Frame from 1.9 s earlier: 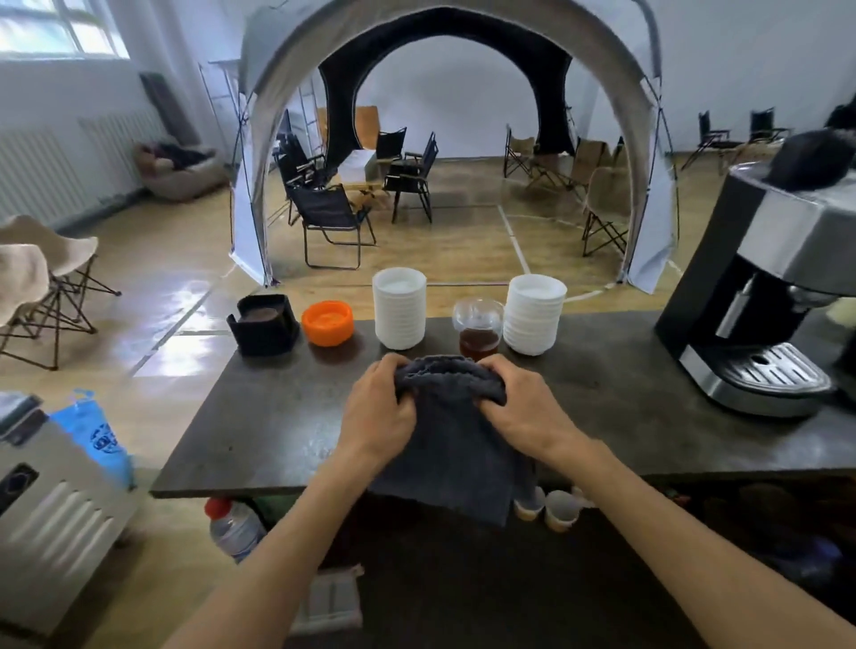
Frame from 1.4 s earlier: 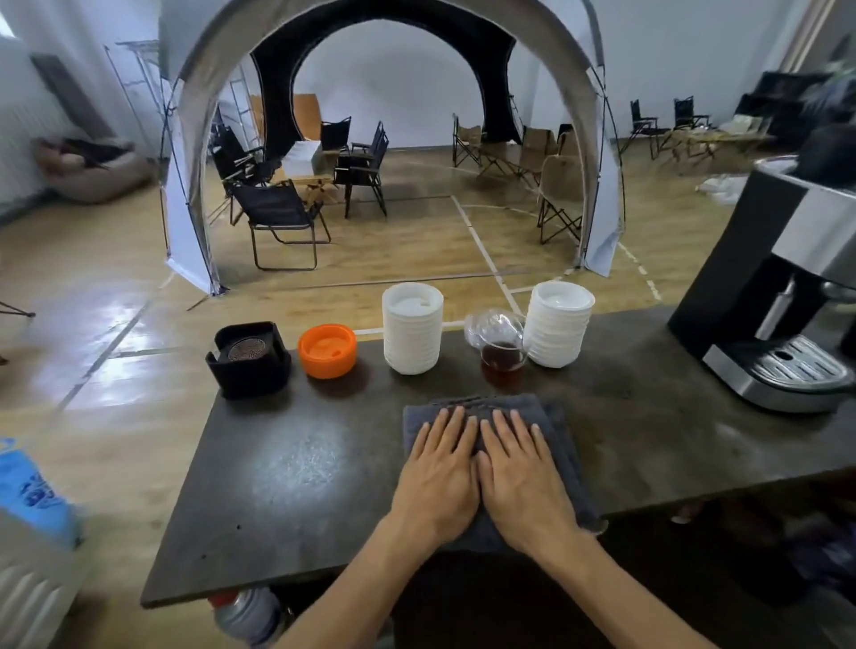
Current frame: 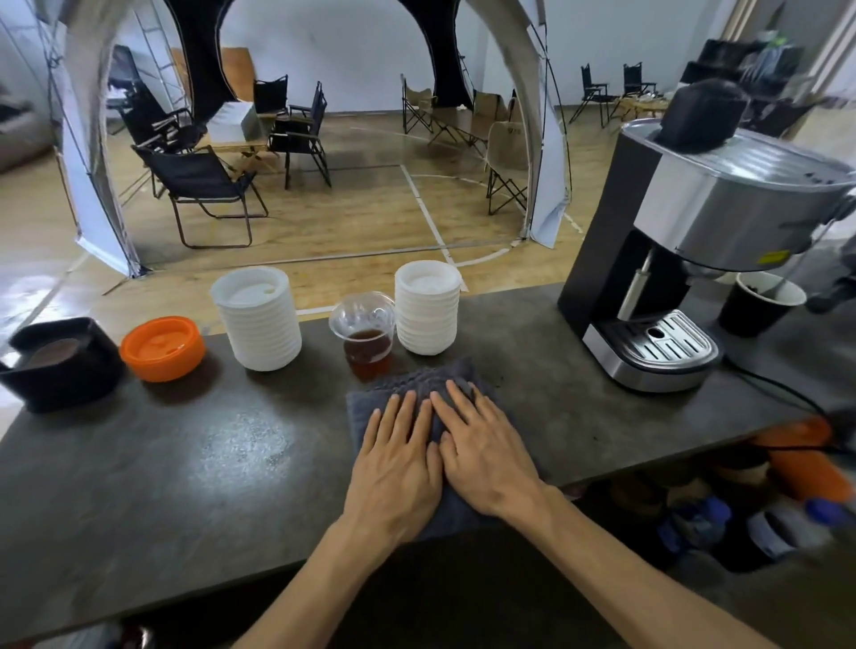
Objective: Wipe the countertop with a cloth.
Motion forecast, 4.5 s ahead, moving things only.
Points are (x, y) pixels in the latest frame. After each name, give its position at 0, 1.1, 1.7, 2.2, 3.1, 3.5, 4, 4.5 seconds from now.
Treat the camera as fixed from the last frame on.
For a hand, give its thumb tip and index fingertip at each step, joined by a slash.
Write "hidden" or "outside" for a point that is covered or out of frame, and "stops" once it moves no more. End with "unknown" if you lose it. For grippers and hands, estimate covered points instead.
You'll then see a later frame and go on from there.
dark grey cloth: (431, 444) (432, 478) (474, 516) (541, 397) (543, 425) (514, 336) (530, 377) (504, 453)
left hand: (434, 441)/(426, 389) (431, 506)/(419, 442) (462, 514)/(467, 473) (528, 362)/(525, 329) (540, 395)/(529, 356) (513, 313)/(503, 287) (530, 352)/(517, 319) (502, 442)/(493, 395)
right hand: (441, 431)/(436, 387) (435, 484)/(429, 432) (490, 513)/(482, 469) (555, 365)/(551, 334) (545, 389)/(543, 353) (508, 313)/(508, 294) (529, 346)/(525, 316) (507, 436)/(512, 387)

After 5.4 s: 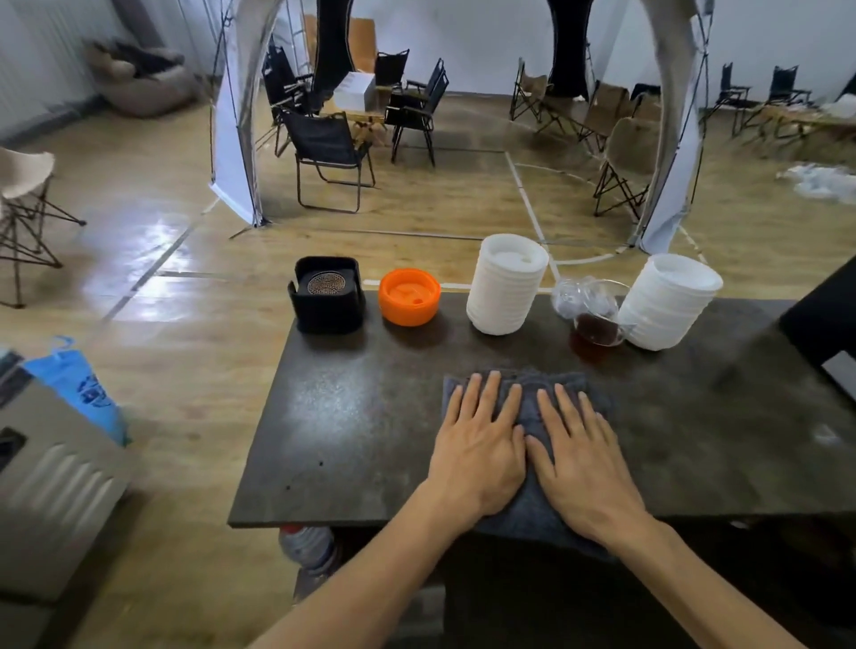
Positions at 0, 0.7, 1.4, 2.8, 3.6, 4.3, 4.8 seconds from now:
dark grey cloth: (524, 448) (522, 467) (298, 464) (520, 458) (745, 446) (854, 470) outside
left hand: (518, 423)/(512, 378) (510, 459)/(516, 417) (279, 450)/(273, 401) (518, 461)/(507, 422) (761, 412)/(758, 377) outside/(848, 475) outside
right hand: (530, 434)/(547, 385) (521, 465)/(520, 420) (287, 464)/(296, 409) (534, 467)/(532, 418) (770, 421)/(764, 386) outside outside

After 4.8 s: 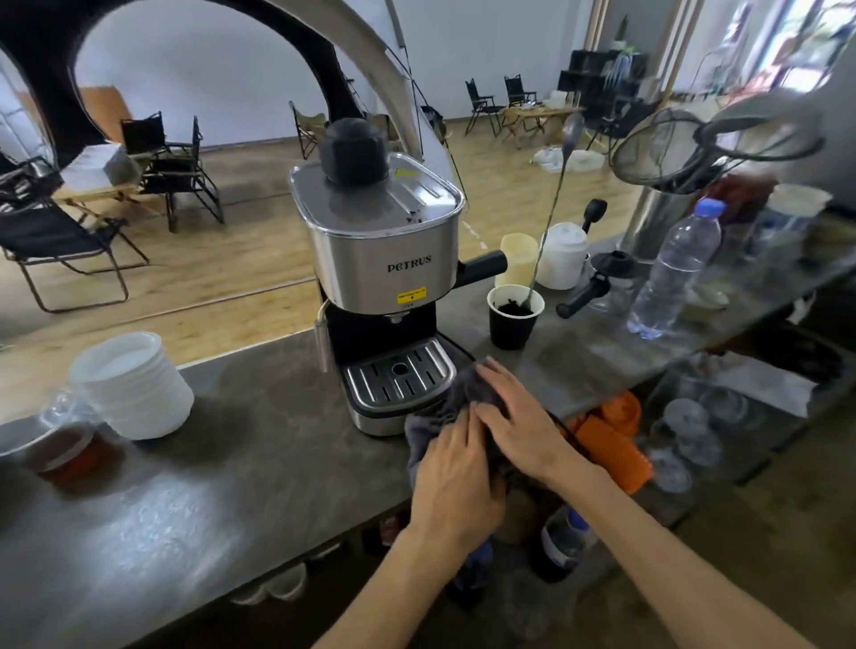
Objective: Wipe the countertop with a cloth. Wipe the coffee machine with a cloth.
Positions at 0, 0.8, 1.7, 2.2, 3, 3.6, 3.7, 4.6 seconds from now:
dark grey cloth: (455, 412) (536, 382) (585, 363) (572, 375) (524, 360) (565, 383) (586, 378) (585, 374)
black paper cup with white rim: (514, 317) (514, 317) (514, 317) (514, 317) (519, 283) (498, 296) (497, 299) (535, 281)
long metal bar spoon: (551, 211) (551, 211) (551, 211) (551, 211) (554, 172) (527, 198) (523, 204) (521, 241)
left hand: (500, 466)/(482, 398) (561, 403)/(558, 354) (618, 397)/(577, 350) (558, 318)/(504, 275) (543, 282)/(507, 243) (524, 295)/(485, 263) (522, 300)/(483, 266) (562, 288)/(510, 247)
right hand: (478, 402)/(472, 369) (560, 348)/(544, 352) (592, 346)/(591, 327) (561, 348)/(559, 317) (487, 345)/(484, 308) (577, 396)/(561, 356) (598, 391)/(585, 350) (589, 395)/(585, 347)

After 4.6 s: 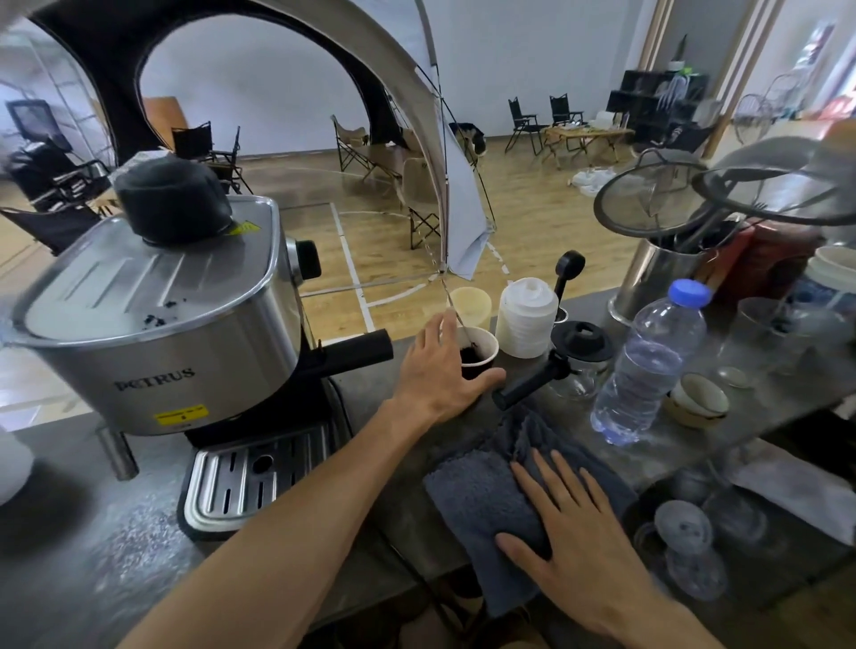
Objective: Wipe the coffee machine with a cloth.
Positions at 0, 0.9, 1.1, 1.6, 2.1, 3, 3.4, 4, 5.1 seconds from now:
dark grey cloth: (506, 498) (500, 491) (500, 487) (498, 494) (445, 514) (394, 458) (420, 524) (253, 564) (93, 377)
black paper cup with white rim: (473, 353) (435, 337) (446, 342) (459, 356) (471, 363) stops
left hand: (501, 369)/(449, 307) (459, 351)/(467, 332) (457, 346)/(428, 311) (454, 367)/(455, 334) (467, 382)/(471, 365) (283, 521)/(298, 491) (209, 560)/(217, 521) (72, 520)/(37, 462) (89, 428)/(24, 284)
right hand: (501, 534)/(515, 455) (503, 549)/(521, 506) (500, 551)/(519, 509) (501, 536)/(516, 454) (456, 571)/(452, 518) (376, 449)/(363, 415) (431, 496)/(401, 479) (268, 545)/(239, 511) (141, 370)/(79, 303)

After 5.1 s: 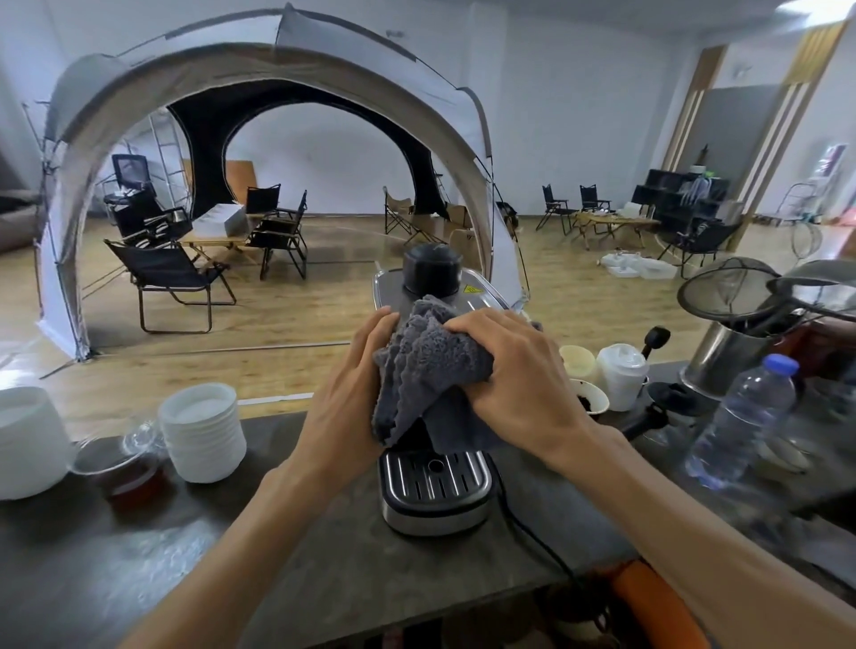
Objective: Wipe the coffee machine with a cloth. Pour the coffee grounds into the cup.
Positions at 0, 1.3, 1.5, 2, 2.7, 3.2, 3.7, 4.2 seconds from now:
dark grey cloth: (431, 375) (363, 321) (410, 334) (577, 428) (521, 505) (554, 519) (536, 513) (536, 513)
left hand: (419, 407)/(396, 315) (406, 390)/(377, 366) (409, 392)/(367, 329) (467, 436)/(452, 391) (560, 507)/(543, 442) (564, 495)/(553, 446) (543, 440)/(531, 407) (527, 410)/(507, 384)
right hand: (465, 373)/(446, 330) (384, 313)/(393, 276) (432, 325)/(436, 297) (608, 417)/(610, 396) (558, 495)/(549, 440) (608, 405)/(601, 385) (573, 418)/(582, 385) (570, 412)/(573, 375)

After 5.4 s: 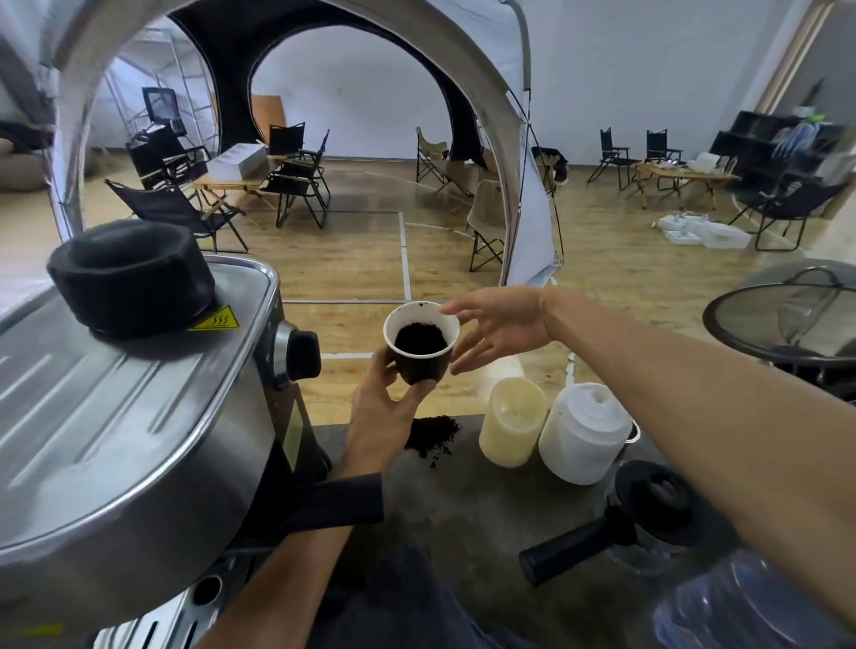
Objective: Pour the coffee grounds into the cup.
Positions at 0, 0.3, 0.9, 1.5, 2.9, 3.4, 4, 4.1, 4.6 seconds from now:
black paper cup with white rim: (421, 343) (408, 338) (440, 401) (434, 406) (446, 403) (422, 405) (417, 402) (416, 403) (406, 402)
pile of coffee grounds: (432, 435) (432, 435) (432, 435) (424, 428) (412, 431) (416, 430) (405, 423) (405, 419) (401, 404)
left hand: (436, 382)/(406, 342) (427, 378)/(388, 335) (472, 476)/(464, 417) (482, 484)/(463, 429) (479, 431)/(467, 392) (463, 482)/(439, 431) (460, 427)/(441, 389) (456, 446)/(436, 400) (443, 436)/(415, 393)
right hand: (437, 321)/(438, 332) (418, 315)/(415, 325) (444, 389)/(439, 388) (449, 395)/(432, 397) (466, 403)/(433, 402) (439, 401)/(412, 401) (436, 399)/(423, 409) (430, 400)/(419, 409) (416, 395)/(405, 400)

